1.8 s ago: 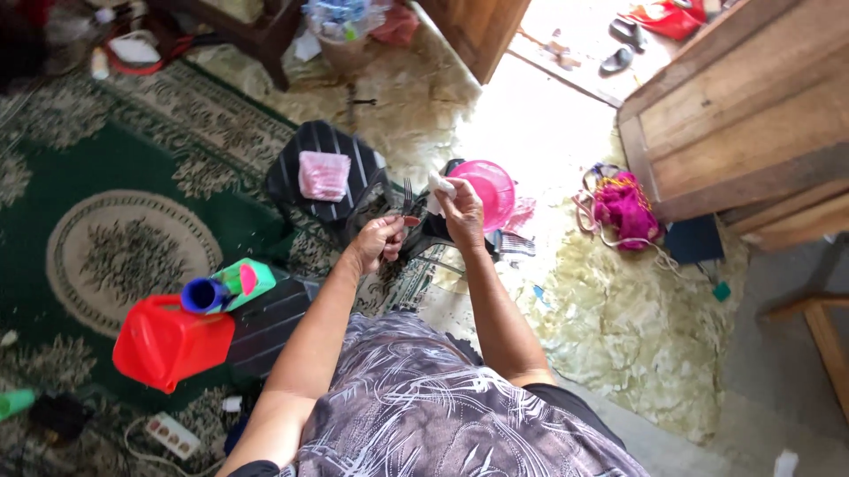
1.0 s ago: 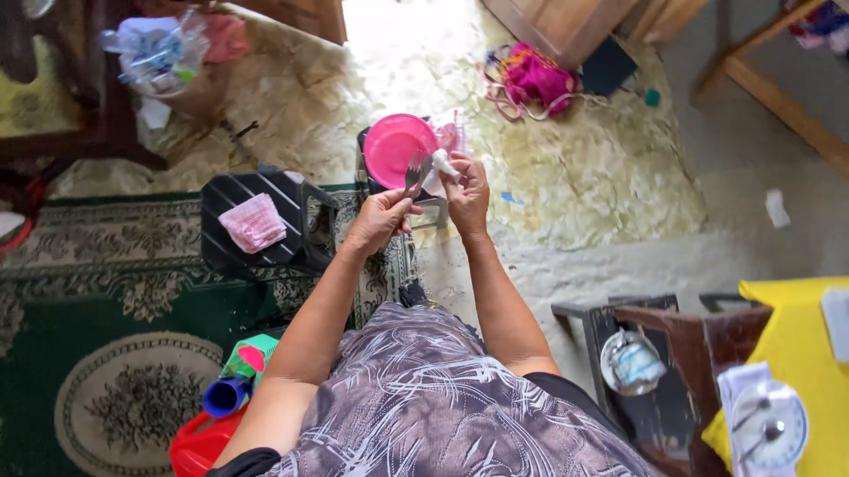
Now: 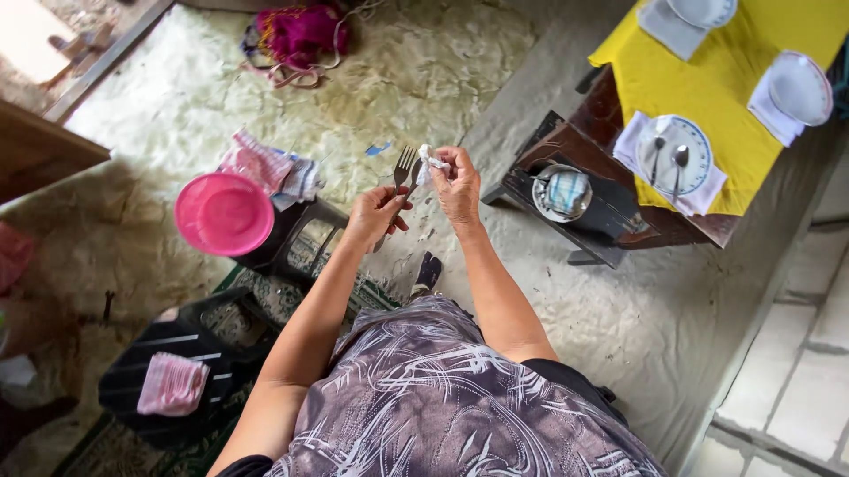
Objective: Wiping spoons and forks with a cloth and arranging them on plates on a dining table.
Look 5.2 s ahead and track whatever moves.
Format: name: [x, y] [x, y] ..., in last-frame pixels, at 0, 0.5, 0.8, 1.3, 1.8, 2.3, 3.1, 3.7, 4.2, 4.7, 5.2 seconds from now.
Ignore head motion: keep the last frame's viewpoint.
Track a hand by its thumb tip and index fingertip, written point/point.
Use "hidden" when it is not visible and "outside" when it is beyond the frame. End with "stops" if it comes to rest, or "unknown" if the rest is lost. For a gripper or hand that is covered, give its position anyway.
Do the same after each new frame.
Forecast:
metal fork: [395, 187] [485, 119] [505, 91] outside outside outside outside outside outside outside outside
metal spoon: [403, 199] [491, 129] [510, 101] [531, 5] outside outside outside outside outside outside outside
small white cloth: [428, 162] [524, 97] [543, 70] outside outside outside outside outside outside outside outside
left hand: [402, 196]/[406, 192] [489, 126]/[493, 127] [506, 98]/[510, 102] [526, 3]/[530, 8] outside outside outside outside outside outside outside
right hand: [430, 163]/[436, 154] [528, 97]/[533, 89] [546, 70]/[553, 62] outside outside outside outside outside outside outside outside

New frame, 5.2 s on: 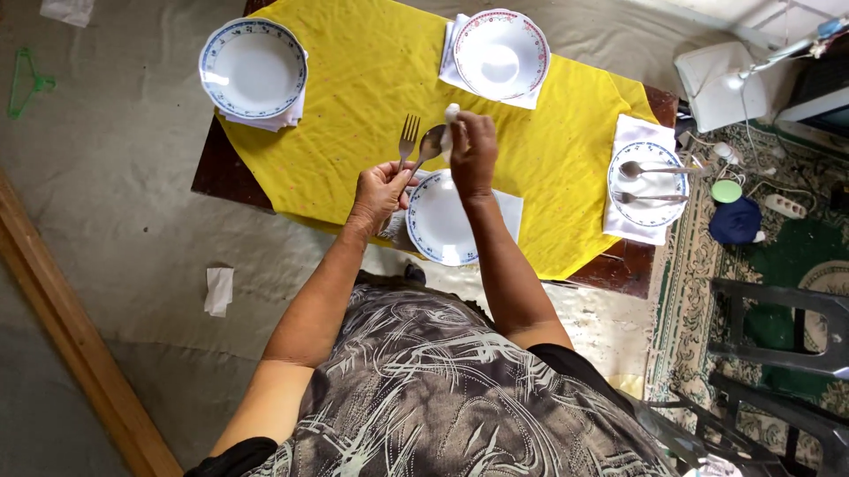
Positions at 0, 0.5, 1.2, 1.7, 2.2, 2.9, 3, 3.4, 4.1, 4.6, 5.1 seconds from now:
metal fork: [402, 162] [394, 140] [399, 147] [397, 155] [394, 152] [408, 156] [401, 153] [410, 141] [430, 150] [441, 179] [434, 210]
metal spoon: [415, 167] [412, 149] [416, 159] [413, 168] [410, 167] [442, 158] [444, 163] [437, 187] [452, 188] [466, 207] [473, 228]
small white cloth: [451, 126] [447, 133] [437, 141] [441, 146] [442, 144] [437, 151] [443, 152] [427, 179] [445, 227] [472, 260] [479, 266]
left hand: [410, 170]/[415, 168] [399, 150]/[406, 151] [400, 159]/[408, 159] [396, 169]/[405, 170] [391, 165]/[399, 168] [412, 167]/[416, 169] [407, 162]/[409, 165] [422, 157]/[419, 155] [445, 162]/[439, 163] [458, 187]/[453, 187] [440, 217]/[443, 218]
right hand: [455, 121]/[457, 114] [447, 135]/[448, 110] [438, 143]/[434, 144] [443, 145]/[442, 148] [446, 143]/[442, 145] [437, 150]/[431, 152] [446, 151]/[440, 148] [433, 175]/[429, 172] [448, 223]/[444, 227] [479, 255]/[473, 256] [484, 261]/[482, 269]

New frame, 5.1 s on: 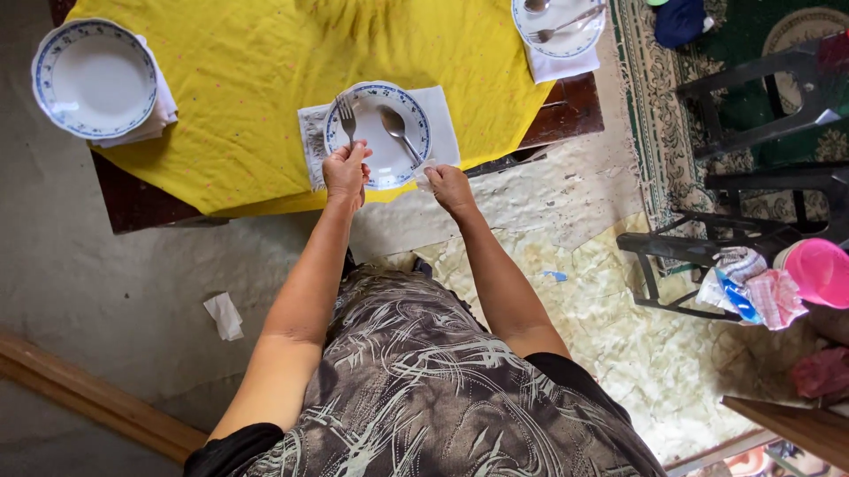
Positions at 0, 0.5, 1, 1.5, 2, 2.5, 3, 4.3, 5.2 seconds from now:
metal fork: [352, 140] [363, 146] [376, 138] [368, 139] [352, 124] [337, 108] [345, 87] [316, 99] [307, 103]
small white cloth: [424, 175] [449, 173] [403, 124] [390, 87] [402, 82] [369, 71] [346, 72] [318, 106] [337, 139]
left hand: [361, 144]/[366, 144] [372, 155]/[376, 154] [376, 153]/[385, 149] [361, 150]/[374, 152] [344, 133]/[358, 138] [327, 118]/[341, 123] [334, 101]/[345, 112] [307, 91]/[312, 95] [298, 94]/[296, 91]
right hand: [426, 168]/[430, 177] [449, 167]/[456, 177] [409, 129]/[410, 114] [401, 98]/[393, 78] [405, 84]/[403, 78] [370, 86]/[371, 80] [354, 74]/[351, 74] [313, 112]/[317, 115] [326, 136]/[336, 148]

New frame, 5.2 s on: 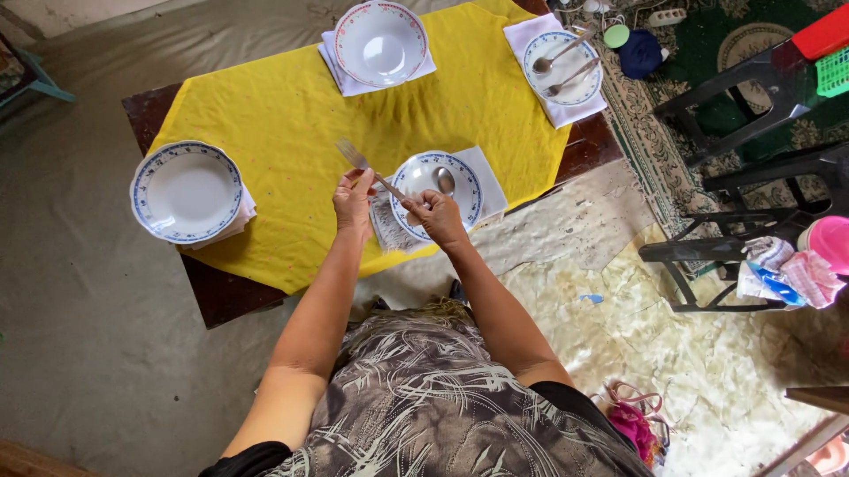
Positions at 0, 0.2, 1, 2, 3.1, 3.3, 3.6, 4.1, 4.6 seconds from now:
metal fork: [378, 178] [387, 180] [413, 211] [421, 210] stops
small white cloth: [414, 203] [423, 205] [474, 196] [472, 198] [589, 238] [632, 246] [676, 264] [721, 254] [769, 193]
left hand: [371, 171]/[367, 169] [393, 184]/[382, 177] [418, 216]/[409, 209] [408, 222]/[408, 218] [548, 204]/[547, 199] [592, 215]/[591, 209] [640, 229]/[640, 225] [693, 202]/[693, 200] [747, 133]/[747, 131]
right hand: [404, 202]/[413, 210] [411, 204]/[417, 210] [471, 201]/[471, 199] [466, 201]/[465, 199] [590, 237]/[588, 223] [635, 243]/[635, 233] [692, 253]/[680, 248] [732, 244]/[724, 243] [775, 183]/[771, 182]

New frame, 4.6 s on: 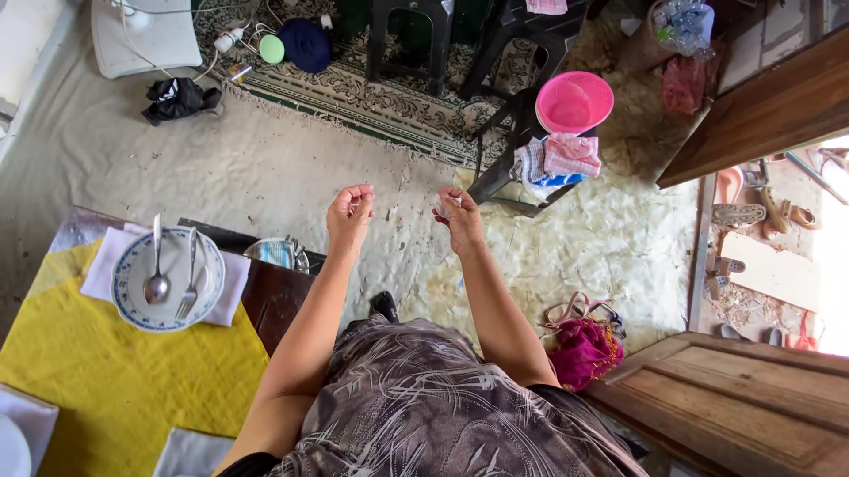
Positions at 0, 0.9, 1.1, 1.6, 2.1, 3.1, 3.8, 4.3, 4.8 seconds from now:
small white cloth: [448, 204] [457, 54] [470, 24] outside outside outside outside outside outside
left hand: [370, 194]/[371, 189] [394, 39]/[391, 35] [409, 10]/[407, 7] outside outside outside outside outside outside
right hand: [443, 195]/[442, 192] [460, 41]/[457, 41] [473, 11]/[469, 10] outside outside outside outside outside outside

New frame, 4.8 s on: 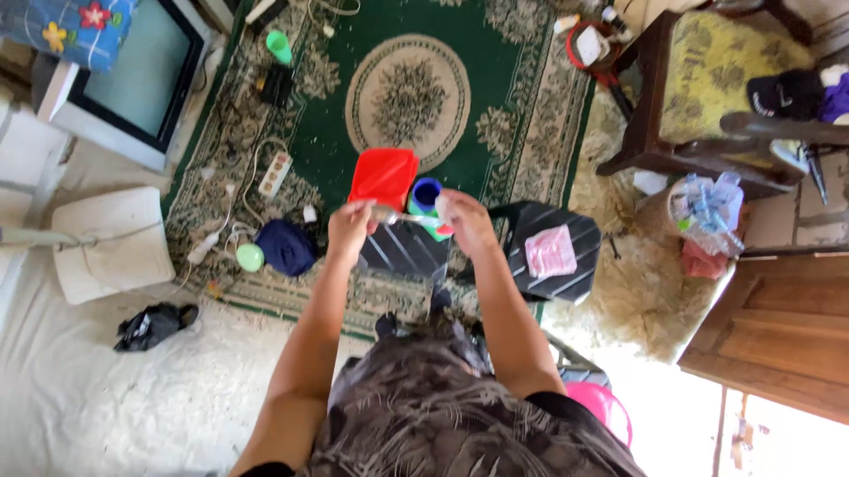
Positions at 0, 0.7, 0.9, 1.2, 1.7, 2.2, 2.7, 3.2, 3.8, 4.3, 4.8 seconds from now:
small white cloth: [442, 207] [402, 232] [406, 203] [398, 190] [377, 175] [334, 212] [246, 293] [169, 380] outside outside outside
metal spoon: [405, 217] [408, 242] [410, 220] [401, 215] [377, 213] [355, 239] [275, 310] [211, 390] outside outside outside
left hand: [371, 203]/[376, 206] [376, 205]/[376, 203] [382, 217]/[389, 212] [399, 230]/[399, 218] [377, 230]/[386, 224] [357, 259]/[366, 251] [282, 327]/[291, 319] [226, 412]/[226, 394] outside outside outside
right hand: [450, 204]/[444, 193] [403, 225]/[405, 219] [414, 197]/[420, 194] [405, 181]/[413, 180] [378, 166]/[380, 161] [336, 205]/[334, 199] [243, 284]/[243, 280] [163, 375]/[164, 365] outside outside outside

